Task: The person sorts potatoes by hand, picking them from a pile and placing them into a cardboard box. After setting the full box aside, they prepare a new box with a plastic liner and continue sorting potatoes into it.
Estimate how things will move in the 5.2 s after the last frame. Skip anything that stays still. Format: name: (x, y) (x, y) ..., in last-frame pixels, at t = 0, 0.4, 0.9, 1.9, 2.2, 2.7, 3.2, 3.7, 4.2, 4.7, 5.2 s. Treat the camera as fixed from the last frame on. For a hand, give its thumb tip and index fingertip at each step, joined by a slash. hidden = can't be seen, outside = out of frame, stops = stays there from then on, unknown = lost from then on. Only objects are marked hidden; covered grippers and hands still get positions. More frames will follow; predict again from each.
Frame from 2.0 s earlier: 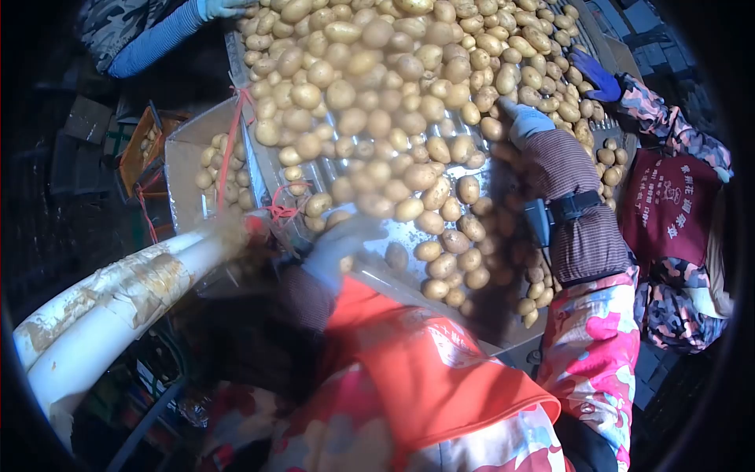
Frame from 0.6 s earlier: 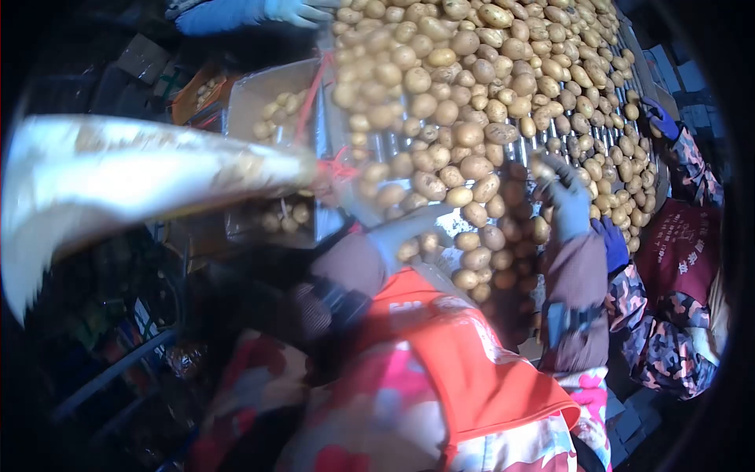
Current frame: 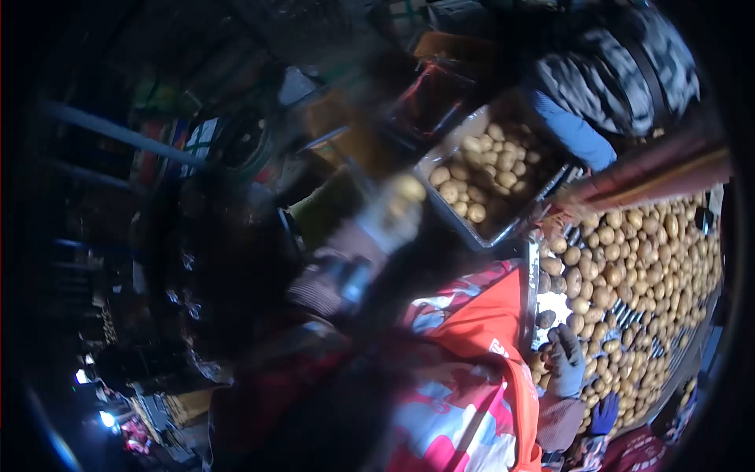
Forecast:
handful of small potatoes: hidden hidden hidden hidden hidden hidden hidden (542, 323) (540, 317) (543, 322) (557, 319)
left hand: (396, 188)/(414, 186) (420, 167)/(416, 165) (509, 249)/(510, 255) (488, 239)/(492, 247) (405, 198)/(407, 206) (569, 366)/(559, 361) (559, 345)/(544, 343) (566, 327)/(562, 328) (568, 312)/(561, 320) (570, 315)/(563, 321) (578, 320)/(581, 318)
right hand: (556, 344)/(561, 327) (558, 324)/(551, 318) (577, 326)/(570, 316) (537, 433)/(548, 430) (575, 428)/(578, 433) (544, 419)/(559, 417) (592, 380)/(599, 374) (545, 386)/(550, 378) (560, 409)/(571, 401) (596, 357)/(603, 353) (629, 325)/(637, 316)

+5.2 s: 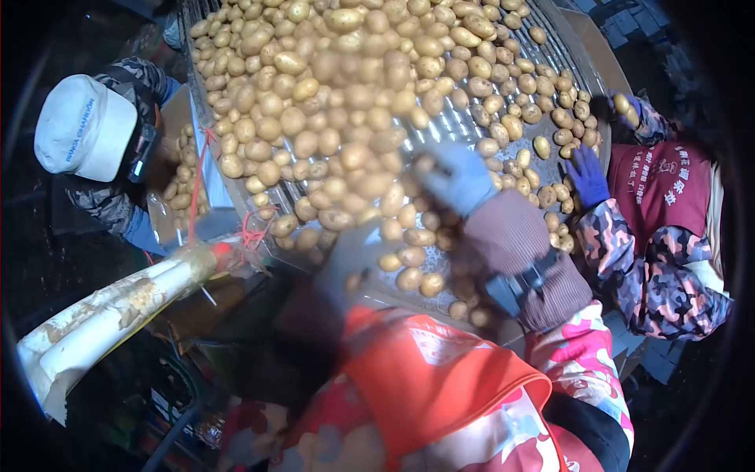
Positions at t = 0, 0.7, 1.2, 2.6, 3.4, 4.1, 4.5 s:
handful of small potatoes: (353, 281) (364, 259) (382, 236) (370, 279) (391, 303) (306, 340) (234, 387)
left hand: (374, 248)/(382, 230) (389, 257)/(391, 247) (426, 253)/(420, 232) (380, 262)/(393, 253) (392, 269)/(424, 271) (285, 321)/(313, 316) (225, 379)/(230, 378)
right hand: (430, 169)/(428, 143) (489, 141)/(493, 128) (473, 132)/(471, 110) (515, 212)/(512, 192) (473, 290)/(489, 261) (454, 227)/(458, 190) (434, 313)/(428, 294)

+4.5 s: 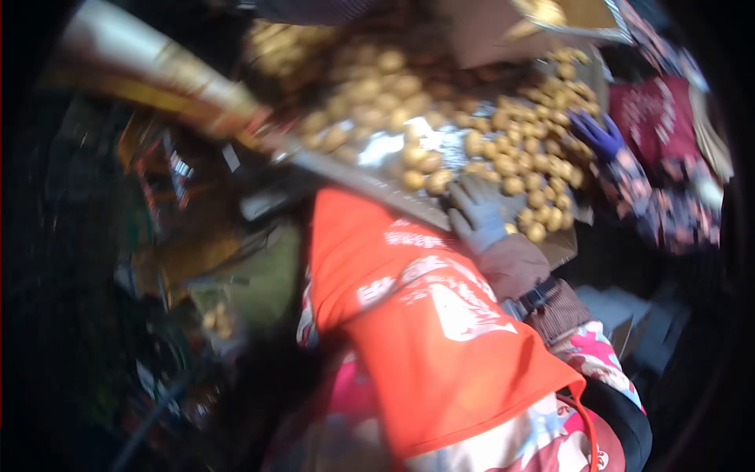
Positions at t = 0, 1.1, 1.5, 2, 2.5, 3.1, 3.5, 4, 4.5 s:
handful of large potatoes: hidden hidden hidden hidden (378, 188) (376, 203) (363, 185) (346, 179) (376, 136)
left hand: (209, 308)/(215, 306) (396, 146)/(406, 169) (391, 149)/(404, 170) (403, 147)/(417, 166) (388, 153)/(405, 164) (394, 174)/(407, 168) (375, 157)/(386, 157) (336, 150)/(360, 156) (365, 115)/(402, 118)
right hand: (461, 210)/(457, 183) (495, 214)/(506, 193) (527, 196)/(531, 174) (525, 158)/(537, 146) (529, 188)/(529, 183) (454, 167)/(457, 139) (391, 115)/(380, 89) (424, 70)/(421, 44) (437, 136)/(436, 118)

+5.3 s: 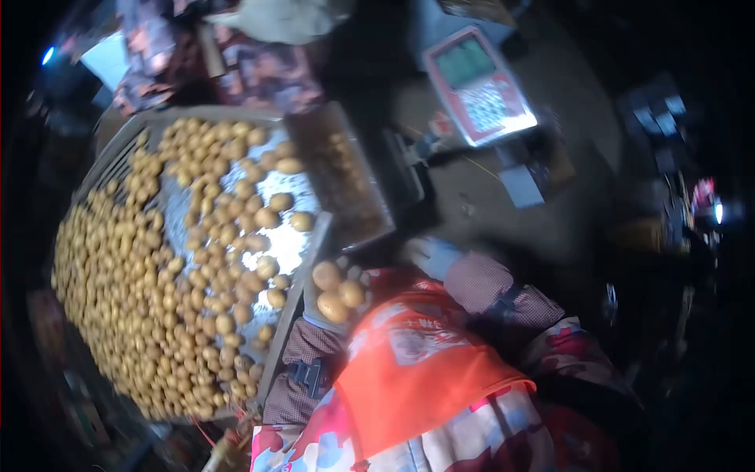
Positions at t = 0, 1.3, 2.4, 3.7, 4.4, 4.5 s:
cardboard box with plastic liner: hidden (533, 134) (504, 206) (357, 466) stops
handful of large potatoes: (337, 291) (507, 203) hidden hidden hidden hidden
left hand: (308, 265)/(341, 262) (502, 200)/(512, 206) (495, 241)/(481, 239) outside outside outside
right hand: (412, 258)/(411, 243) (517, 145)/(524, 140) (542, 262)/(543, 258) (443, 312)/(432, 299) (395, 274)/(384, 265) (388, 282)/(376, 273)

